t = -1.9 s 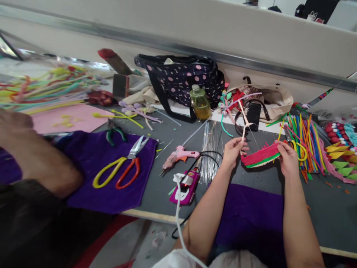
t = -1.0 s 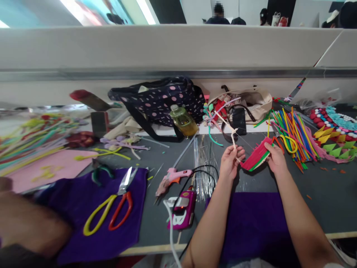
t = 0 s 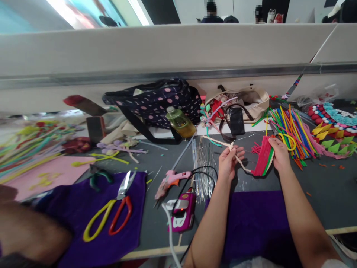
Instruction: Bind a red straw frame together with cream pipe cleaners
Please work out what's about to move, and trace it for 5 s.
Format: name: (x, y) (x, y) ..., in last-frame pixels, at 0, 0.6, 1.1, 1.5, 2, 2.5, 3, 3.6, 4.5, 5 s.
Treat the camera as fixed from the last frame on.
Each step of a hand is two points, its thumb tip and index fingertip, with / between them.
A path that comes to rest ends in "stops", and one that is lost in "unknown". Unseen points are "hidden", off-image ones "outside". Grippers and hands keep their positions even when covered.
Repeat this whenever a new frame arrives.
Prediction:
red and green woven frame with cream handle: (263, 158) (264, 159) (264, 160) (263, 157) (261, 160) (262, 166) (262, 168) (262, 169) (261, 167) (257, 162)
right hand: (269, 139)/(269, 140) (271, 140)/(271, 138) (270, 140)/(270, 139) (265, 141)/(266, 139) (261, 144)/(261, 141) (291, 136)/(289, 137) (320, 146)/(318, 144) (307, 145)/(304, 143) (282, 124)/(281, 123) (275, 114)/(275, 115)

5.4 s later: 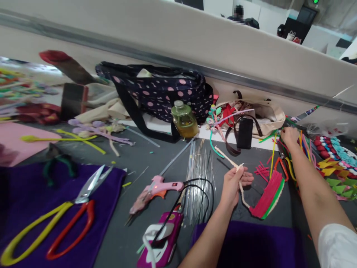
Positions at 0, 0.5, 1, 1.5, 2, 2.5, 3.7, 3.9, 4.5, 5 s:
red and green woven frame with cream handle: (269, 196) (268, 197) (267, 197) (268, 197) (267, 195) (264, 190) (268, 196) (267, 195) (272, 182) (264, 185)
cream pipe cleaner: hidden (287, 127) (303, 119) (330, 104) outside (309, 163) (269, 159) (267, 164) (283, 164) (270, 172)
left hand: (244, 166)/(246, 170) (244, 166)/(246, 170) (243, 165)/(246, 169) (244, 166)/(245, 168) (242, 165)/(244, 167) (236, 162)/(239, 163) (237, 164)/(240, 163) (237, 166)/(241, 165) (242, 177)/(234, 168) (258, 188)/(262, 184)

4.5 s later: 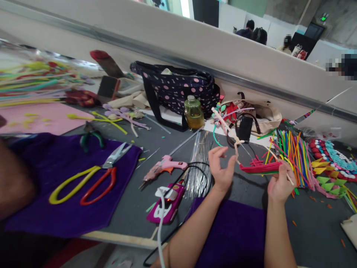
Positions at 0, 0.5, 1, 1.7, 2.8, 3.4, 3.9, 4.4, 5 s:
red and green woven frame with cream handle: (261, 167) (253, 165) (242, 171) (248, 179) (252, 182) (250, 178) (250, 177) (249, 179) (248, 180)
cream pipe cleaner: (272, 153) (259, 155) (267, 158) (281, 161) (272, 155) (284, 160) (279, 159) (279, 160) (293, 162)
left hand: (236, 157)/(230, 151) (247, 165)/(251, 163) (244, 159)/(247, 163) (254, 168)/(255, 168) (259, 174)/(259, 172) (255, 169)/(256, 169) stops
right hand: (281, 165)/(279, 164) (255, 172)/(255, 168) unknown

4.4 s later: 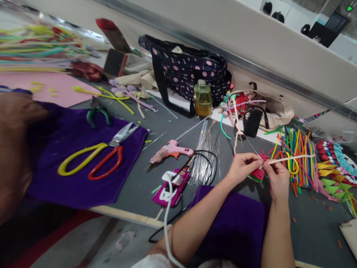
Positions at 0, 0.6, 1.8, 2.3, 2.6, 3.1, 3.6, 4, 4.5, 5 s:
cream pipe cleaner: (291, 158) (307, 162) (307, 145) (307, 142) (307, 153) (257, 142) (266, 147) (281, 139) (283, 138) (281, 143)
left hand: (265, 163)/(264, 164) (265, 162)/(263, 164) (264, 161)/(263, 163) (264, 161)/(262, 163) (264, 161)/(262, 163) (263, 162)/(262, 164) (265, 162)/(261, 163) (264, 162)/(260, 162) (262, 158)/(257, 159) (262, 158)/(258, 159)
right hand: (264, 164)/(264, 164) (263, 165)/(263, 163) (261, 169)/(262, 166) (262, 170)/(262, 166) (262, 170)/(264, 161) (266, 170)/(269, 157) (264, 172)/(263, 160) (265, 167)/(271, 160) (267, 166)/(267, 166) (261, 167)/(260, 166)

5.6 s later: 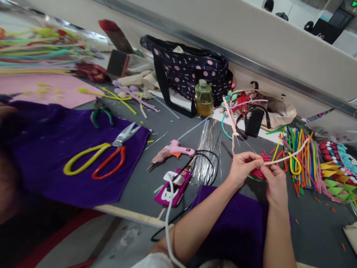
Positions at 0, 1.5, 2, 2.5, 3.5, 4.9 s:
cream pipe cleaner: (291, 156) (282, 150) (290, 156) (290, 156) (301, 157) (298, 158)

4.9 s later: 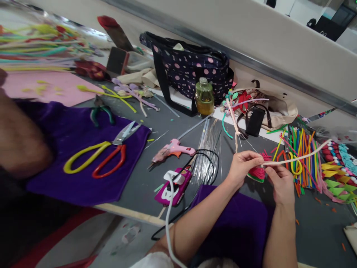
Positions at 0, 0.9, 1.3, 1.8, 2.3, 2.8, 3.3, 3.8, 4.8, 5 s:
red and green woven frame with cream handle: (258, 173) (265, 176) (264, 178) (262, 178) (259, 175) (259, 173) (277, 171) (263, 152) (250, 143) (248, 142)
cream pipe cleaner: (300, 158) (317, 163) (262, 209) (222, 154) (229, 145) (241, 142) (276, 98) (271, 110) (272, 111) (267, 111)
left hand: (265, 160)/(262, 160) (272, 172)/(272, 160) (272, 175)/(274, 162) (270, 168)/(271, 160) (269, 163)/(269, 158) (265, 159)/(259, 151) (266, 158)/(265, 179) (267, 167)/(269, 161) (268, 166)/(266, 161) (268, 164)/(264, 162)
right hand: (266, 168)/(265, 163) (275, 167)/(275, 166) (270, 168)/(269, 166) (270, 168)/(270, 169) (270, 169)/(269, 168) (272, 166)/(271, 169) (294, 167)/(290, 171) (281, 166)/(279, 168) (271, 164)/(270, 166) (269, 164)/(269, 166)

